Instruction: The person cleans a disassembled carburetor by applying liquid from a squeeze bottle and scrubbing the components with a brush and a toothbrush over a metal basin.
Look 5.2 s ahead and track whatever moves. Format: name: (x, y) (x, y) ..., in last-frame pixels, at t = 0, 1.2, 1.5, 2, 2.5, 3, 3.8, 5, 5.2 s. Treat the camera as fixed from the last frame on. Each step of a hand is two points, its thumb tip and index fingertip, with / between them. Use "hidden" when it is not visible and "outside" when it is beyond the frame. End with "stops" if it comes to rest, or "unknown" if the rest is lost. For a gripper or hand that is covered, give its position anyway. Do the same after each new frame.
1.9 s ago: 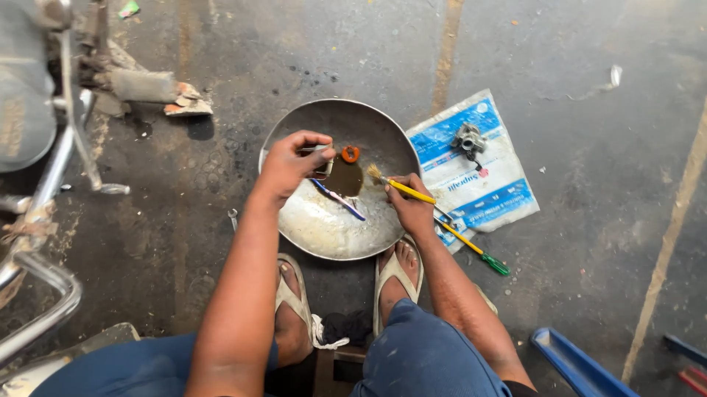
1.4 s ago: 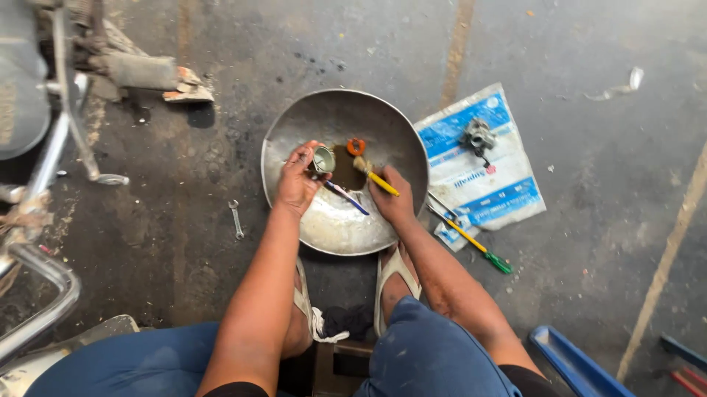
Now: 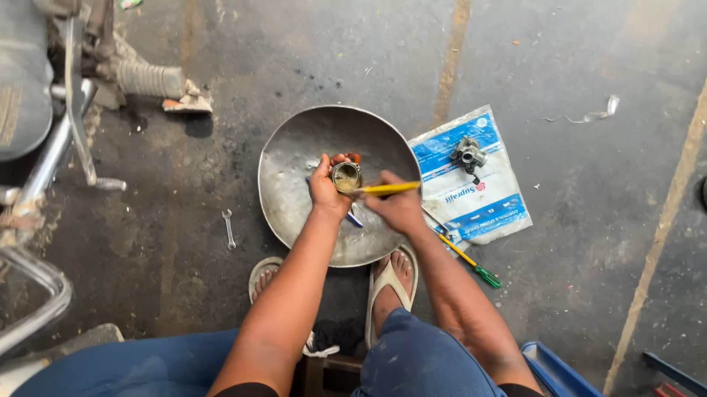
yellow-handled paintbrush: (381, 189) (392, 188) (379, 193) (395, 179) (382, 186) (375, 192) (392, 170) (387, 189) (378, 196)
left hand: (321, 152)/(338, 157) (320, 141)/(332, 150) (331, 151)/(343, 156) (327, 151)/(363, 173) (326, 152)/(361, 178) (331, 152)/(357, 179) (314, 143)/(342, 151) (321, 162)/(345, 164) (311, 157)/(340, 161)
right hand: (364, 191)/(377, 188) (377, 192)/(383, 181) (367, 196)/(367, 183) (362, 185)/(363, 173) (362, 190)/(359, 179) (361, 192)/(359, 182) (361, 174)/(361, 161) (362, 182)/(362, 172) (361, 191)/(361, 180)

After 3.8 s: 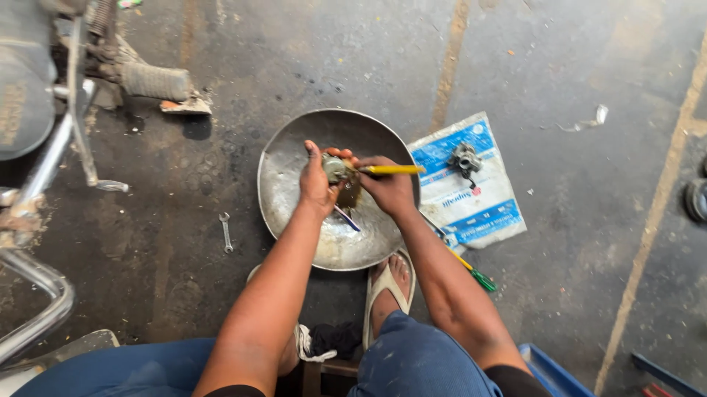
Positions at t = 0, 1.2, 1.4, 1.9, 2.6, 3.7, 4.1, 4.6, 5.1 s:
yellow-handled paintbrush: (384, 170) (380, 187) (372, 194) (363, 197) stops
round metal carburetor float bowl: (336, 171) (339, 183) (327, 181) (319, 159) (348, 175) (359, 171) (357, 164) (358, 169) (364, 175)
squeeze bottle with red nozzle: hidden hidden hidden (460, 298) (460, 258) (412, 136) (418, 135) stops
left hand: (308, 145)/(336, 152) (315, 164)/(338, 167) (305, 159)/(334, 163) (326, 166)/(327, 140) (359, 183)/(355, 159) (367, 186)/(366, 160) (344, 152)/(353, 143) (370, 184)/(359, 149) (372, 192)/(360, 145)
right hand: (354, 174)/(354, 162) (356, 182)/(356, 172) (354, 191)/(354, 180) (441, 223)/(436, 211) (471, 254)/(465, 243) (408, 177)/(519, 117) (411, 177)/(532, 116) stops

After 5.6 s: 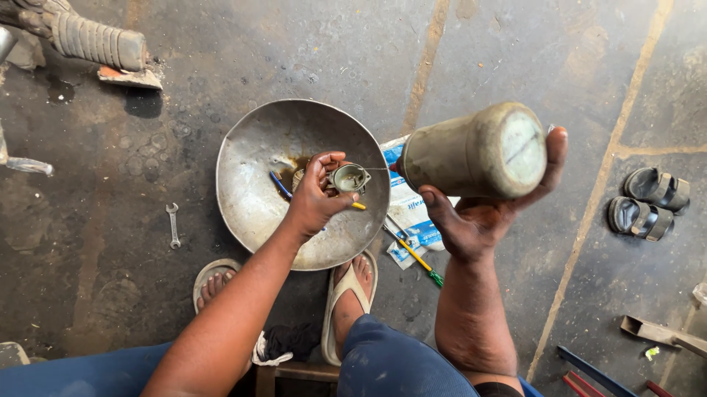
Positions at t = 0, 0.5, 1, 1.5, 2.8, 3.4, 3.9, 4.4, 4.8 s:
round metal carburetor float bowl: (349, 179) (351, 174) (347, 179) (350, 175) hidden (287, 153) (337, 176) (366, 184) (370, 190)
squeeze bottle with red nozzle: (470, 154) (471, 165) (470, 162) (469, 161) (444, 200) (403, 187) (472, 185) (452, 176) (456, 171)
right hand: (426, 190)/(550, 154) (429, 201)/(559, 166) (426, 199)/(559, 164) (443, 187)/(539, 164) (444, 188)/(438, 185) (415, 201)/(390, 183) (444, 210)/(520, 183) (467, 188)/(443, 166) (466, 184)/(452, 164)

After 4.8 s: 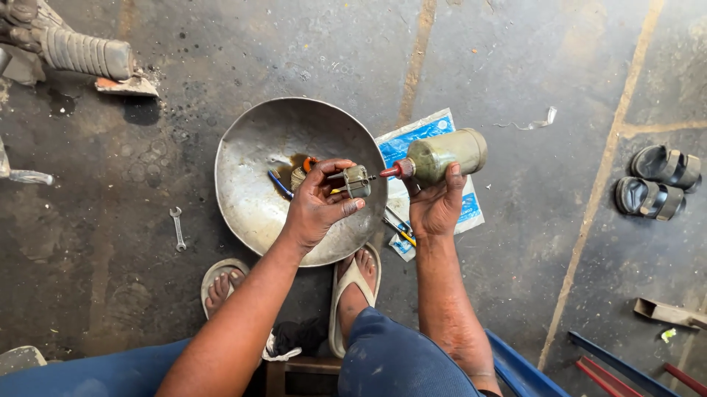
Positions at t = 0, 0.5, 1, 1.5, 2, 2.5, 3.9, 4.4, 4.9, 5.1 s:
yellow-handled paintbrush: (335, 191) (335, 191) (335, 191) (335, 191) (335, 191) (335, 191) hidden hidden (413, 227) (381, 212)
round metal carburetor float bowl: (356, 182) (353, 182) (331, 180) (296, 172) (414, 198) hidden (407, 163) stops
squeeze bottle with red nozzle: (443, 156) (459, 151) (442, 156) (412, 251) (400, 285) (395, 298) hidden hidden (442, 289) (442, 289)
orange plastic carburetor float: (309, 163) (309, 163) (309, 163) (309, 163) (309, 163) (309, 163) hidden hidden (374, 166) (317, 157)
left hand: (360, 205)/(351, 166) (356, 205)/(347, 166) (344, 200)/(333, 160) (309, 196)/(301, 158) (409, 210)/(417, 188) (407, 175)/(421, 160) unknown
right hand: (458, 168)/(444, 148) (448, 167)/(471, 139) (441, 162)/(422, 152) (425, 248)/(407, 245) (405, 307)/(422, 275) (408, 316)/(424, 282) (412, 231)/(411, 220) unknown

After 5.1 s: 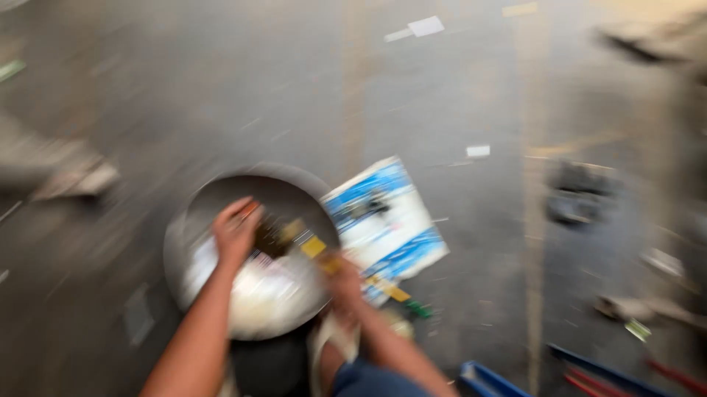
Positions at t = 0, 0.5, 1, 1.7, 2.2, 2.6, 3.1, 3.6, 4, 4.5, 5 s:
yellow-handled paintbrush: (314, 248) (274, 233) (288, 243) (291, 239) (285, 239) (283, 242) (296, 242) (296, 239) (299, 234) (293, 233) (293, 241)
orange plastic carburetor float: (250, 210) (235, 230) (237, 235) (246, 236) (244, 243) (245, 241) (241, 236) (241, 235) (251, 239) (250, 237) (255, 247)
left hand: (257, 213)/(250, 203) (226, 234)/(227, 223) (231, 235)/(228, 226) (247, 237)/(244, 228) (245, 239)/(244, 231) (246, 238)/(244, 230) (245, 244)/(241, 220) (248, 243)/(239, 213) (247, 243)/(240, 220) (252, 239)/(251, 226) (250, 244)/(251, 235)
right hand: (319, 271)/(320, 258) (271, 239)/(269, 228) (280, 242)/(274, 231) (280, 239)/(272, 228) (277, 242)/(270, 234) (274, 246)/(269, 236) (286, 244)/(279, 236) (289, 241)/(282, 234) (286, 238)/(283, 231) (281, 237)/(276, 229) (277, 244)/(273, 236)

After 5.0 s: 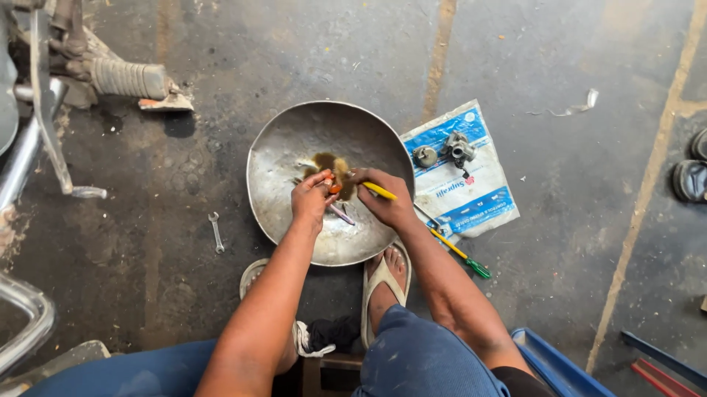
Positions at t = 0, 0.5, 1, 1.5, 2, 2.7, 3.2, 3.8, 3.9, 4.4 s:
orange plastic carburetor float: (333, 184) (328, 172) (333, 166) (328, 168) (327, 171) (329, 179) (325, 178) (332, 183) stops
right hand: (355, 188)/(351, 179) (357, 194)/(351, 183) (363, 184)/(360, 175) (359, 185)/(356, 176) (356, 194)/(353, 183) (362, 187)/(359, 178) (365, 195)/(362, 188) (362, 184)/(360, 175) (361, 185)/(360, 177) (367, 190)/(366, 183)

